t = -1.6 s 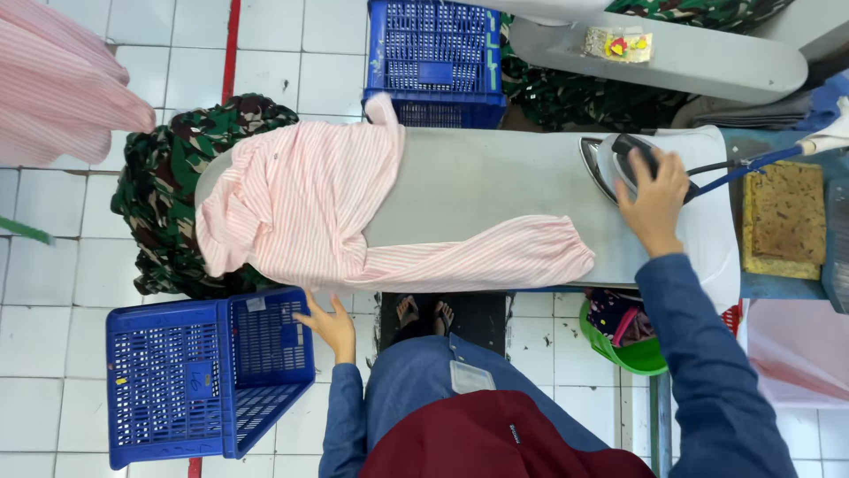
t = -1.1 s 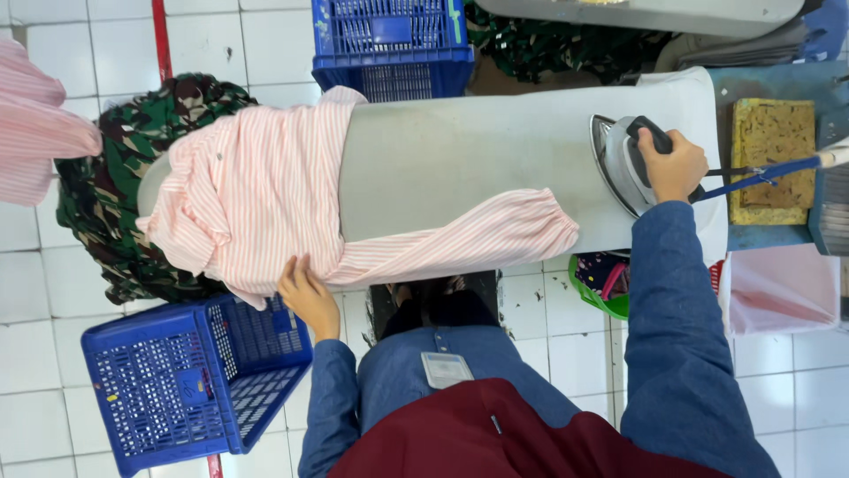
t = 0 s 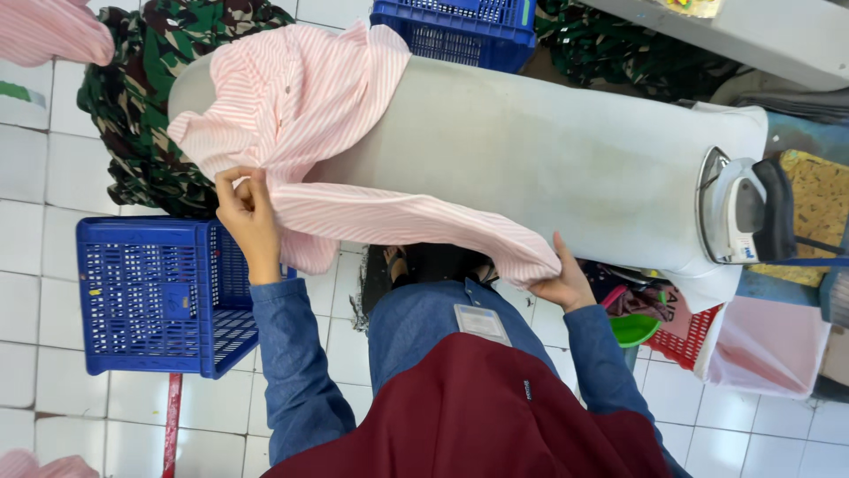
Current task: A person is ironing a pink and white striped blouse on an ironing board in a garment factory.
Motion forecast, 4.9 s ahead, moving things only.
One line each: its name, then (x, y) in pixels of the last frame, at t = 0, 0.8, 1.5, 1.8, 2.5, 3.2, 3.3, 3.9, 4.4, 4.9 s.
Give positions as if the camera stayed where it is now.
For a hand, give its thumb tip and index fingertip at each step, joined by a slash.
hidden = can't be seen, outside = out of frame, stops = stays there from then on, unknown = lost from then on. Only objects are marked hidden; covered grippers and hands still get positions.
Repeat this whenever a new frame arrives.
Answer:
pink and white striped blouse: (302, 119) (346, 115) (343, 152) (353, 140) (355, 149) stops
steam iron with black handle: (743, 208) (743, 208) (743, 208) (743, 208) (743, 208) (743, 208) (736, 208) (651, 288) (621, 268) (579, 252)
left hand: (255, 177)/(253, 183) (323, 139)/(318, 135) (416, 204)/(415, 192) (469, 235)/(489, 212) (532, 246)/(543, 233) (590, 257)/(591, 250) (599, 257)/(605, 251) (598, 272)/(620, 225) (541, 256)/(554, 220) (471, 230)/(479, 211)
right hand: (554, 238)/(522, 251) (629, 174)/(662, 154) (601, 230)/(639, 225) (605, 238)/(645, 243) (616, 253)/(654, 236) (726, 225)/(738, 203) (767, 190)/(804, 172) (650, 276)/(667, 290) (609, 277)/(627, 289) (560, 263)/(581, 271)

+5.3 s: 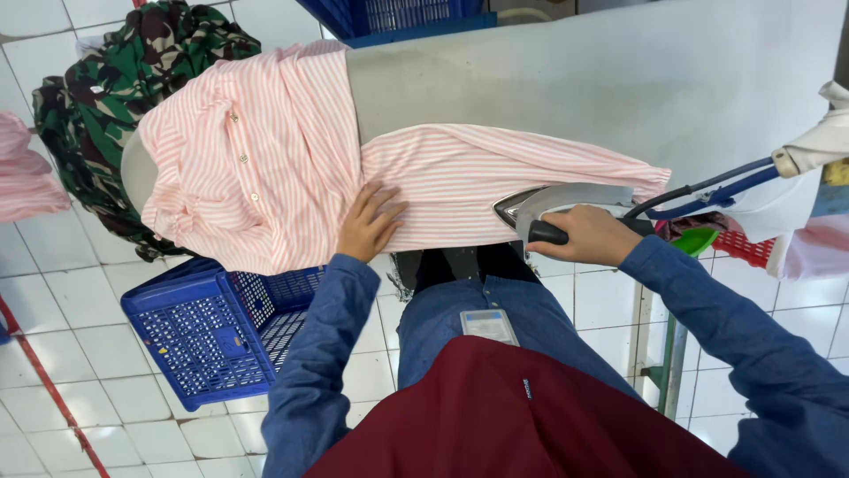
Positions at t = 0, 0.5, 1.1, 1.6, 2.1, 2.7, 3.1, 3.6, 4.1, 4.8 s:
pink and white striped blouse: (318, 166) (318, 166) (318, 166) (318, 166) (318, 166) (318, 166) (310, 165) (288, 170) (281, 195) (289, 198)
steam iron with black handle: (557, 216) (518, 212) (482, 209) (423, 199) (547, 224) (771, 134) (780, 144) stops
left hand: (408, 229)/(413, 208) (418, 221)/(420, 209) (404, 243)/(382, 188) (393, 257)/(352, 180) (392, 259)/(356, 184) (385, 234)/(371, 188) (350, 219)/(340, 214) (281, 179)/(277, 167) (594, 181)/(593, 179) (487, 197)/(491, 165)
right hand: (532, 252)/(555, 247) (488, 247)/(513, 243) (450, 246)/(473, 238) (389, 232)/(419, 227) (521, 223)/(544, 227) (787, 96)/(830, 84) (626, 201)/(633, 202) (574, 264)/(594, 240) (581, 209)/(615, 182) (536, 226)/(555, 177)

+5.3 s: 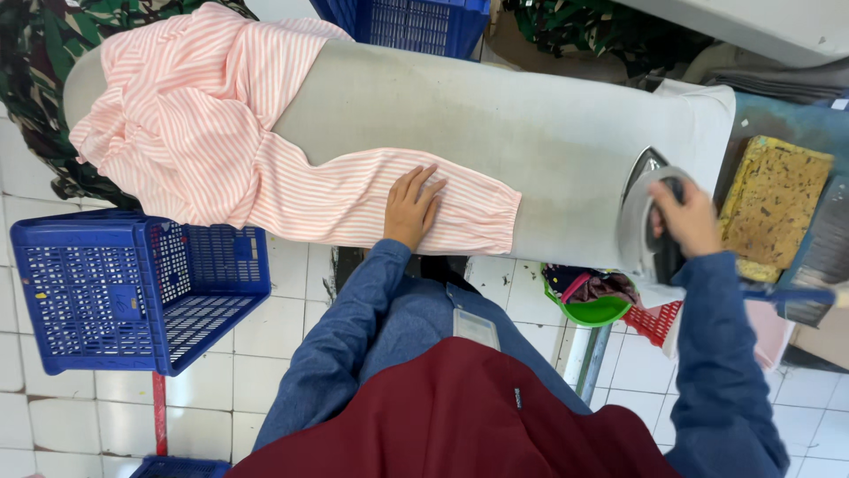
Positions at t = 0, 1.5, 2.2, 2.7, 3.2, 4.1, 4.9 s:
pink and white striped blouse: (239, 146) (215, 143) (127, 359) (186, 132) (225, 141) (252, 135) (179, 129)
steam iron with black handle: (659, 219) (665, 186) (680, 196) stops
left hand: (439, 200)/(447, 188) (304, 191)/(302, 187) outside (135, 81)/(88, 36) (161, 198)/(157, 212) (288, 192)/(275, 182) (143, 189)/(121, 171)
right hand: (654, 192)/(655, 195) (696, 142)/(727, 117) (419, 116)/(401, 78) (573, 236)/(591, 266) (573, 234)/(591, 227) (549, 242)/(538, 247) (573, 277)/(565, 271)

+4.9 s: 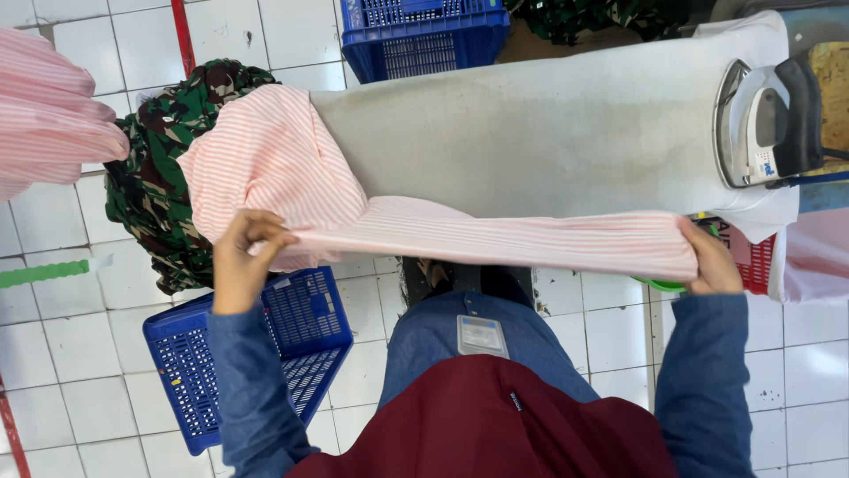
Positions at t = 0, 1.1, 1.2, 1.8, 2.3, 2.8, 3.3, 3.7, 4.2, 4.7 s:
pink and white striped blouse: (312, 186) (364, 185) (370, 181) (392, 184) (398, 177) (402, 177) (341, 200) stops
steam iron with black handle: (765, 125) (765, 125) (765, 125) (765, 125) (765, 125) (765, 125) (761, 131) (757, 195) (720, 193) (676, 191)
left hand: (298, 242)/(280, 231) (462, 211)/(466, 201) (483, 218)/(491, 195) (580, 221)/(589, 184) (641, 212)/(650, 185) (669, 203)/(678, 182) (676, 188)/(681, 182) (681, 195)/(683, 165) (635, 208)/(637, 173) (584, 205)/(584, 185)
right hand: (685, 227)/(670, 225) (651, 181)/(680, 163) (661, 179)/(691, 162) (671, 183)/(696, 165) (662, 193)/(698, 174) (669, 192)/(693, 166) (775, 98)/(780, 110) (761, 184)/(782, 196) (715, 207)/(726, 207) (667, 208)/(678, 211)

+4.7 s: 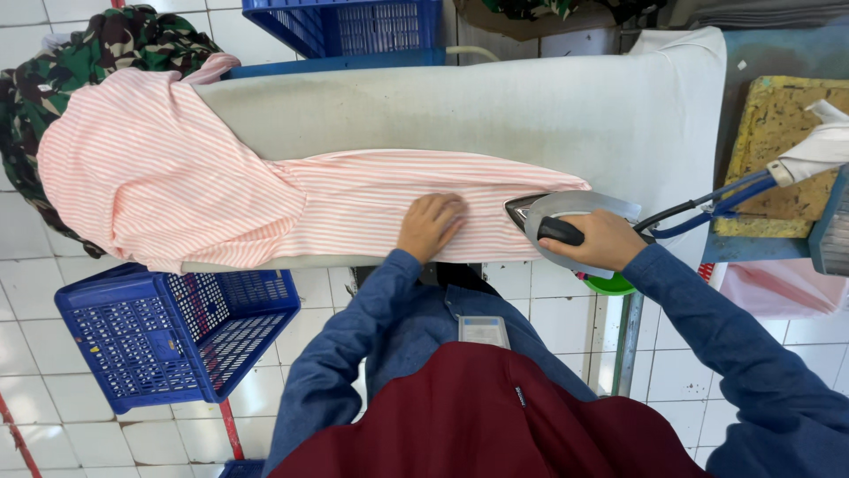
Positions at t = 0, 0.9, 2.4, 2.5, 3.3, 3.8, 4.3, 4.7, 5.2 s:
pink and white striped blouse: (245, 193) (245, 193) (245, 193) (245, 193) (182, 189) (161, 231) (184, 227) (174, 229) (174, 229)
steam iron with black handle: (568, 226) (485, 215) (579, 231) (633, 208) (676, 169) (676, 169) (676, 169) (670, 161) (538, 252)
left hand: (468, 232)/(470, 210) (362, 244)/(354, 207) (317, 272)/(286, 190) (316, 271)/(285, 188) (224, 264)/(219, 257) (416, 231)/(423, 213) (519, 178)/(514, 174) (398, 215)/(401, 199) (374, 222)/(371, 201)
right hand: (545, 249)/(562, 250) (460, 240)/(479, 239) (573, 214)/(604, 248) (626, 182)/(648, 226) (554, 275)/(564, 265) (481, 237)/(489, 218) (521, 231)/(535, 211) (680, 153)/(700, 140) (534, 245)/(549, 272)

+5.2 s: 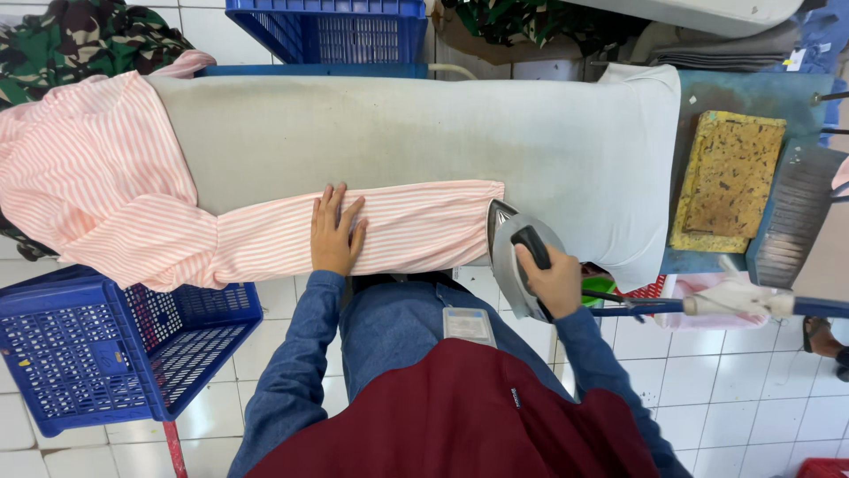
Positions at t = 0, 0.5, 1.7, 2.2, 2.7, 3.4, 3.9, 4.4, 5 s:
pink and white striped blouse: (159, 219) (159, 219) (54, 261) outside outside outside outside outside (227, 200)
steam iron with black handle: (525, 262) (521, 207) (609, 183) stops
left hand: (367, 226)/(365, 205) (359, 212)/(364, 190) (119, 273)/(150, 269) outside unknown
right hand: (523, 254)/(536, 281) (518, 185)/(527, 211) (360, 342)/(360, 334) (7, 290)/outside (257, 341)/(267, 336) outside unknown

